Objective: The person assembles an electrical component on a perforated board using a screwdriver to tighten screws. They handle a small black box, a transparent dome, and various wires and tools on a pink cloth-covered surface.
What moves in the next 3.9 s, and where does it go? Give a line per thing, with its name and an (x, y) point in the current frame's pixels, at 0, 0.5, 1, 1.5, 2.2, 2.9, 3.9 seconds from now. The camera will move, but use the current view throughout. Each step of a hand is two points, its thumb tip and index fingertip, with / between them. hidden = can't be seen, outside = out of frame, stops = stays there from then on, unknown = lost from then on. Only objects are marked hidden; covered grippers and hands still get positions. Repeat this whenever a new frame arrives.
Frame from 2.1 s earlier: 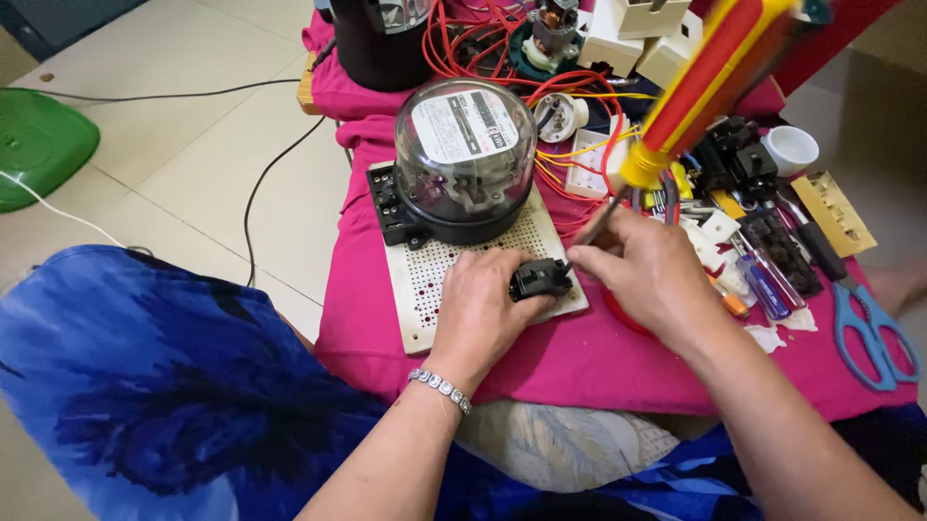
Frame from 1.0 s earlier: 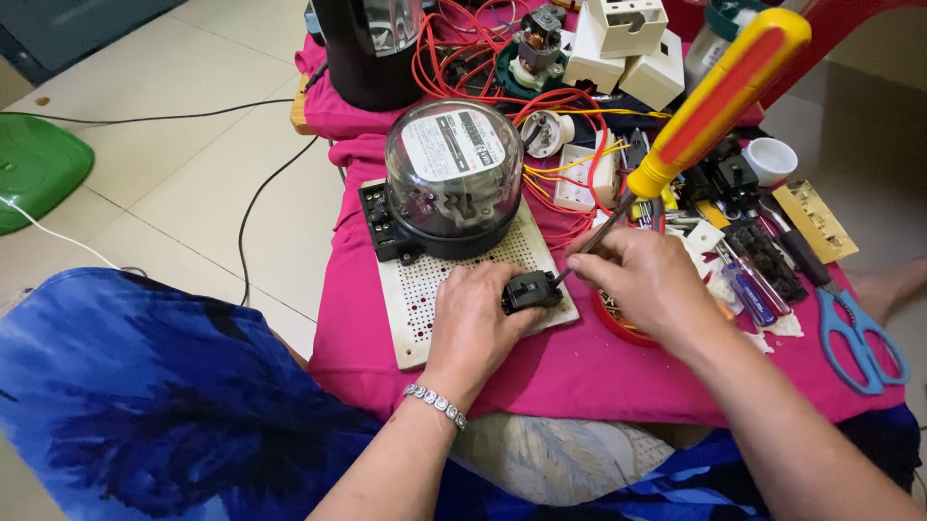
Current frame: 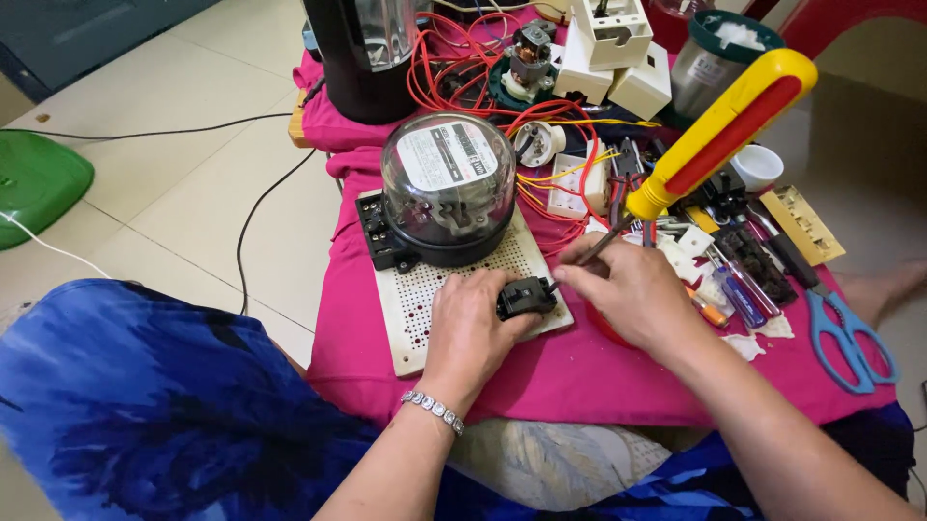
yellow and red screwdriver: (666, 181) (606, 157) (628, 155) (628, 157) (620, 155) (609, 175) (661, 164)

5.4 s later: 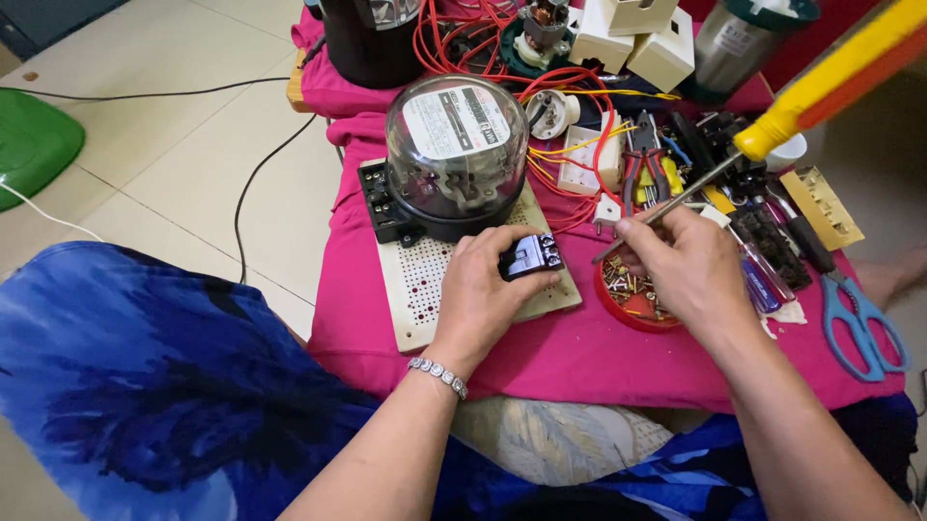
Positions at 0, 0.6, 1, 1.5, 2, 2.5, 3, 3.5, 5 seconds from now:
yellow and red screwdriver: (779, 123) (656, 150) (647, 171) (643, 169) stops
black circuit breaker: (530, 256) (539, 249) (544, 254) (540, 249) (542, 243) (551, 248) (550, 251) (538, 236) (529, 230)
left hand: (563, 284)/(541, 236) (559, 247)/(542, 213) (530, 225)/(537, 229) (518, 215)/(536, 238) (571, 271)/(549, 214) (555, 272)/(570, 220) (535, 245)/(574, 231) (549, 243)/(582, 232) (526, 209)/(516, 182)
right hand: (629, 229)/(628, 233) (648, 240)/(664, 285) (648, 255)/(662, 295) (650, 254)/(659, 290) (644, 267)/(654, 275) (608, 229)/(583, 227) (566, 247)/(565, 238) (567, 254)/(557, 234) (596, 251)/(589, 239)

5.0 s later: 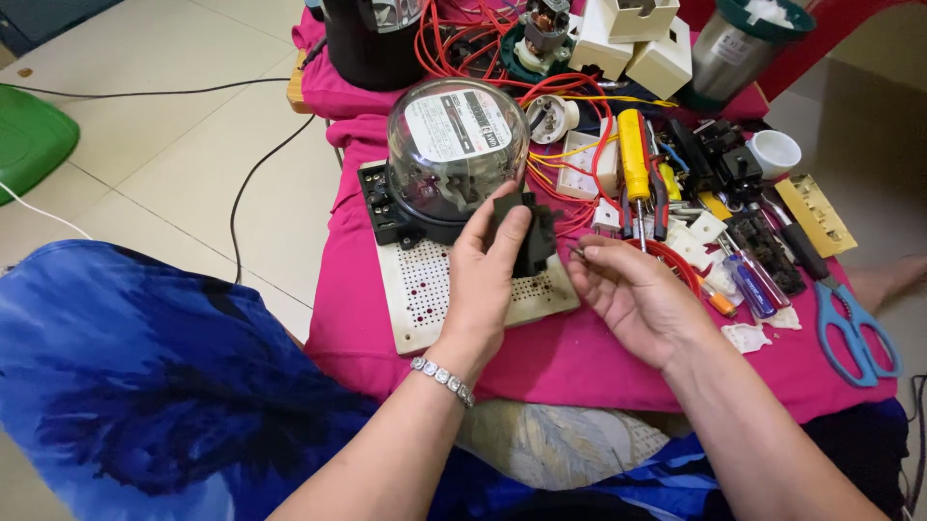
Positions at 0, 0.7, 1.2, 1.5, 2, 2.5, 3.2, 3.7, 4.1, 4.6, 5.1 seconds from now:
black circuit breaker: (527, 232) (534, 237) (533, 239) (532, 236) (534, 239) (520, 242) (530, 247) (530, 249) (566, 250) (593, 234) (743, 193)
left hand: (524, 210)/(514, 183) (513, 211)/(527, 228) (512, 214)/(535, 232) (501, 210)/(541, 227) (502, 218)/(537, 230) (526, 236)/(525, 236) (533, 236)/(534, 237) (523, 226)/(538, 239) (601, 248)/(566, 220) (611, 262)/(565, 210) (643, 273)/(635, 224)
right hand: (593, 252)/(586, 241) (575, 243)/(578, 232) (560, 250)/(566, 237) (555, 246)/(566, 240) (548, 253)/(563, 228) (679, 256)/(676, 244) (700, 286)/(690, 278) (653, 266)/(670, 269) (571, 311)/(575, 255) (584, 292)/(589, 226) (717, 233)/(745, 214)

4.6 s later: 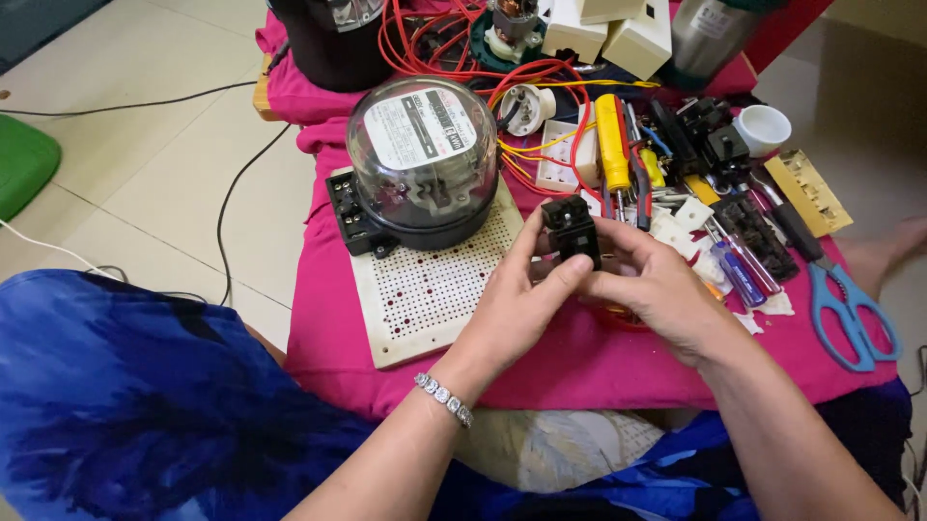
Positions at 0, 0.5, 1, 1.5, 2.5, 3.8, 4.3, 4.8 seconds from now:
black circuit breaker: (571, 233) (732, 179) (737, 146) (736, 151) (732, 164) stops
black circuit breaker with white label: (704, 119) (704, 119) (704, 119) (715, 114) (571, 235) (525, 258) (532, 260) (533, 261)
left hand: (591, 262)/(546, 206) (629, 268)/(620, 217) (621, 227)/(631, 189) (609, 219)/(622, 188) (554, 275)/(531, 203) (519, 284)/(504, 241) (527, 286)/(514, 244) (520, 287)/(518, 237)
right hand: (570, 291)/(574, 221) (709, 220)/(739, 198) (718, 148)/(753, 124) (715, 120)/(740, 141) (610, 272)/(602, 200) (586, 282)/(581, 240) (568, 287)/(564, 237) (559, 294)/(555, 239)

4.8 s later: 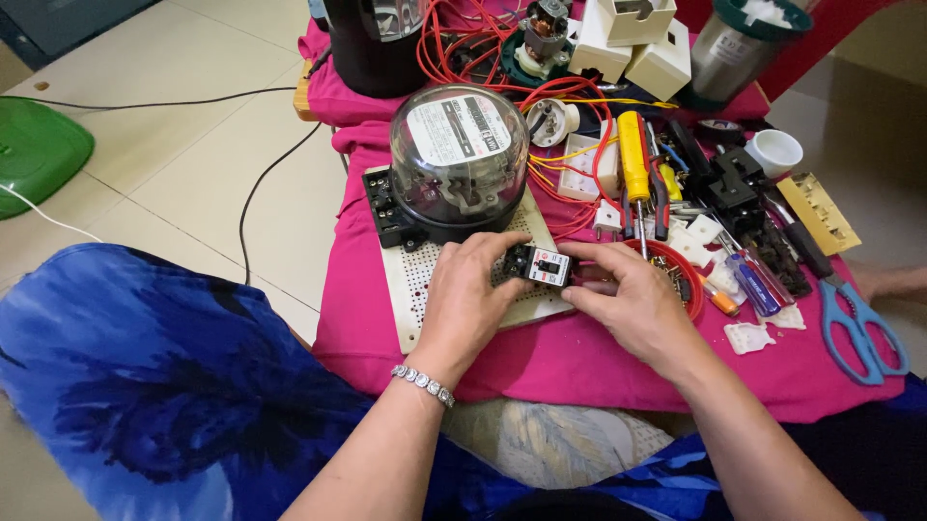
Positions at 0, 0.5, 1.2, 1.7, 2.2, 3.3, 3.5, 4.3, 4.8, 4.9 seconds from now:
left hand: (528, 290)/(528, 241) (525, 288)/(527, 236) (524, 284)/(522, 227) (524, 281)/(523, 225) (540, 273)/(528, 235) (525, 299)/(528, 248) (532, 304)/(522, 255) stops
right hand: (565, 299)/(563, 245) (557, 298)/(559, 246) (559, 297)/(565, 252) (557, 298)/(566, 254) (531, 307)/(540, 290) (600, 287)/(597, 278) stops

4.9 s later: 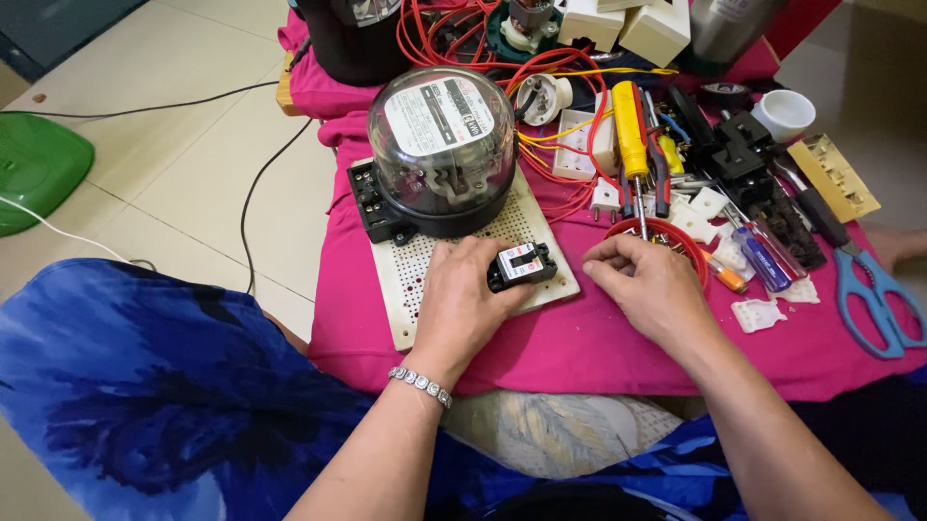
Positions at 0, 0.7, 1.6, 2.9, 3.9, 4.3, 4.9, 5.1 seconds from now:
small metal screw: hidden hidden (635, 240) (564, 253) (555, 253) stops
right hand: (595, 272)/(589, 263) (638, 241)/(634, 230) (651, 253)/(647, 249) (577, 252)/(572, 235) (568, 257)/(563, 242) (561, 262)/(550, 237) (571, 265)/(558, 249) (568, 265)/(555, 253)

